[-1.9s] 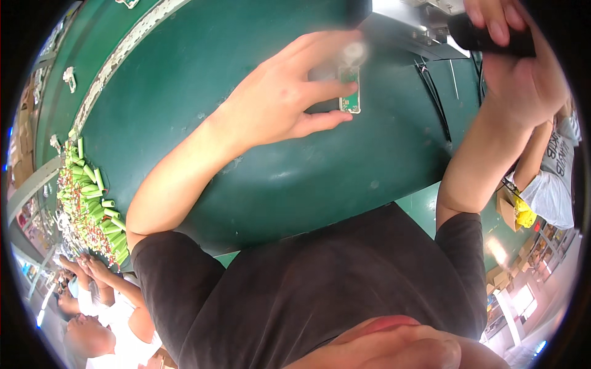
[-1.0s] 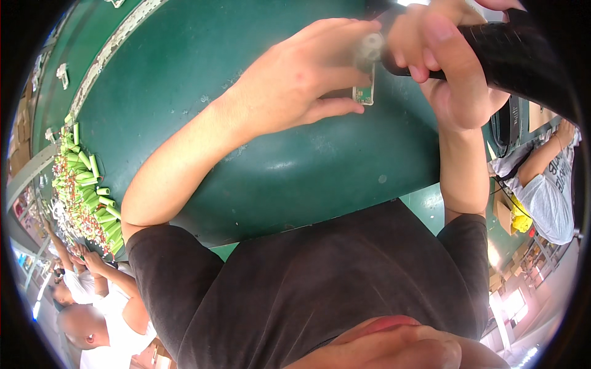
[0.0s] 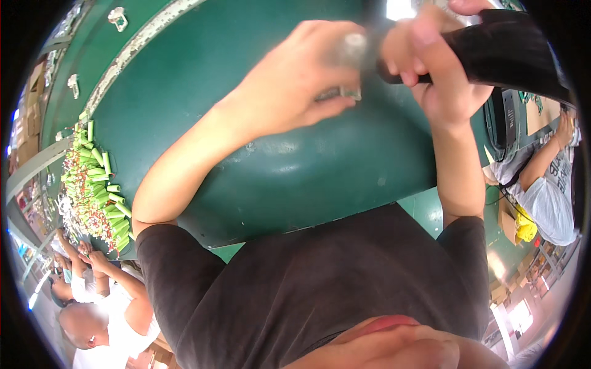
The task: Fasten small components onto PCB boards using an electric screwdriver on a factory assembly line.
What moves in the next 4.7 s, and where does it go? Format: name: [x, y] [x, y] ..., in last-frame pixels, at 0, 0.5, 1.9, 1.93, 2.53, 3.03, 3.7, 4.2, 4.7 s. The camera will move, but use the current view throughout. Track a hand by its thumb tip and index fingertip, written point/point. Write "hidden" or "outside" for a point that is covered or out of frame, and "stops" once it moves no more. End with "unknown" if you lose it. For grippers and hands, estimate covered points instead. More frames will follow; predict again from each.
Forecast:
black electric screwdriver: [480, 51] [469, 21] [430, 61] [430, 61] [408, 60] [433, 43] [445, 9] [525, 59] [500, 52]
white housing with green PCB: [352, 66] hidden hidden hidden hidden hidden [110, 38] stops
left hand: [343, 90]/[351, 75] outside [361, 92]/[367, 78] [361, 92]/[366, 78] [362, 100]/[368, 85] [361, 110]/[362, 94] outside outside [352, 112]/[359, 100]
right hand: [416, 32]/outside [380, 32]/[414, 12] [457, 22]/[447, 17] [457, 24]/[447, 22] [419, 17]/[415, 49] [387, 17]/outside [369, 34]/outside [491, 43]/outside unknown

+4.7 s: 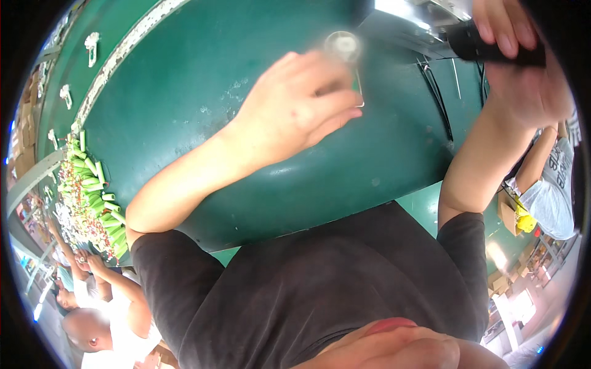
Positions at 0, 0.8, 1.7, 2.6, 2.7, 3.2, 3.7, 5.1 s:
black electric screwdriver: [503, 46] [426, 59] [432, 56] [501, 43] [513, 60] [485, 70] [445, 59] [479, 33]
white housing with green PCB: [348, 66] [342, 76] [347, 77] hidden hidden hidden hidden [110, 23]
white housing with green PCB: hidden hidden hidden hidden hidden [331, 46] [346, 67] hidden
left hand: [342, 111]/[350, 99] [344, 107]/[354, 87] [349, 108]/[354, 94] outside outside [332, 98]/[348, 83] [346, 81]/[347, 64] outside

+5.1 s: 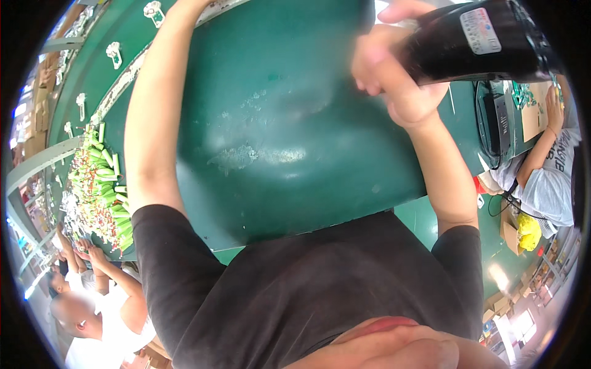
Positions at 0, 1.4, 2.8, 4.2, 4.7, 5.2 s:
black electric screwdriver: [452, 48] [409, 69] [446, 43] [440, 36] [454, 29] [457, 21]
white housing with green PCB: hidden [350, 90] hidden [133, 30] stops
left hand: outside [346, 100]/[348, 86] outside [503, 240]/[514, 131] unknown
right hand: [367, 43]/[387, 16] [417, 48]/[419, 7] [362, 47]/[385, 21] [364, 50]/[391, 31] [362, 56]/[389, 36] [360, 60]/[386, 37]

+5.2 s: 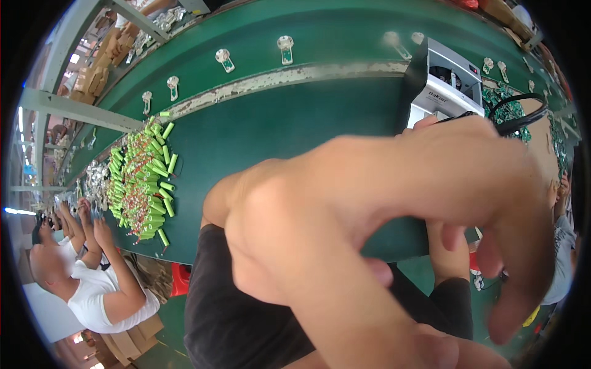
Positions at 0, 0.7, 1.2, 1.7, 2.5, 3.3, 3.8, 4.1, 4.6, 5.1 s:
black electric screwdriver: [454, 120] [454, 133] [453, 132] [436, 136] [425, 120] [503, 142] [456, 147] [437, 144] [426, 144] [438, 133]
white housing with green PCB: [396, 44] [396, 44] [396, 44] [396, 44] [396, 44] [399, 156] [384, 156] [378, 156] [375, 157] [339, 77]
left hand: [468, 253]/[473, 225] [436, 287]/[449, 256] [465, 308]/[473, 278] [466, 289]/[464, 268] [354, 50]/[343, 23] [378, 181]/[383, 161] [376, 184]/[378, 171] [376, 184]/[379, 171] [377, 185]/[377, 174] [336, 94]/[324, 80]
right hand: [394, 145]/[411, 132] [403, 141]/[421, 128] [409, 141]/[426, 131] [406, 137]/[419, 128] [388, 137]/[399, 108] [496, 124]/[511, 105] [453, 138]/[453, 114] [411, 124]/[435, 110] [398, 128]/[421, 118] [392, 136]/[407, 116]

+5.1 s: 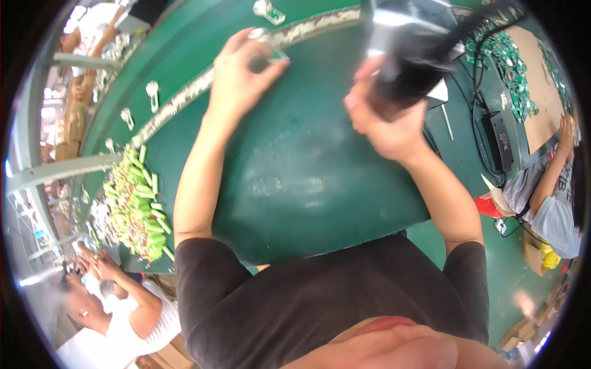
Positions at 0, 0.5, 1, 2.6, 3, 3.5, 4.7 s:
black electric screwdriver: [406, 78] [342, 69] [525, 91] [419, 87] [420, 84] [434, 87] [524, 87]
white housing with green PCB: [269, 48] [136, 106] stops
white housing with green PCB: [269, 11] [258, 17] [354, 107] [344, 131] [346, 130] [343, 121] [179, 65]
white housing with green PCB: hidden outside outside hidden hidden hidden [340, 84]
left hand: [282, 65]/[265, 54] [268, 23]/[252, 1] [352, 133]/[345, 111] [353, 156]/[352, 142] [353, 153]/[350, 143] [345, 146]/[341, 136] [337, 113]/[337, 107]
right hand: [347, 97]/[358, 68] [327, 110]/[330, 65] [460, 52]/[488, 29] [363, 82]/[387, 56] [344, 74]/[364, 42] [363, 91]/[385, 63] [478, 47]/[506, 24]

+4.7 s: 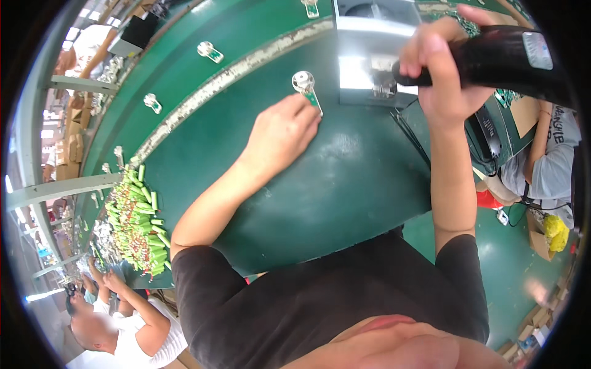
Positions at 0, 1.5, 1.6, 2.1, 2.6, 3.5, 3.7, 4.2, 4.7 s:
black electric screwdriver: [485, 61] [369, 83] [345, 91] [314, 85] [329, 80] [449, 49] [417, 72] [355, 104] [365, 105]
white housing with green PCB: [307, 92] [334, 137] [343, 151] [233, 45] [200, 51] [200, 51] [200, 51] hidden hidden
white housing with green PCB: [310, 6] [310, 6] [310, 6] [310, 6] [254, 14] [324, 113] [330, 122] [343, 137] [350, 134]
left hand: [317, 121]/[315, 116] [337, 163]/[338, 149] [335, 166]/[335, 150] [242, 56]/[229, 42] [259, 34]/[259, 31] [325, 144]/[326, 128] [328, 151]/[328, 132] [333, 160]/[333, 144] [331, 154]/[328, 142]
right hand: [430, 33]/[456, 3] [324, 111]/[326, 87] [314, 116]/[320, 92] [306, 114]/[307, 69] [310, 110]/[317, 69] [435, 35]/outside [424, 69]/[401, 17] [363, 110]/[343, 65] [348, 85]/[355, 52]

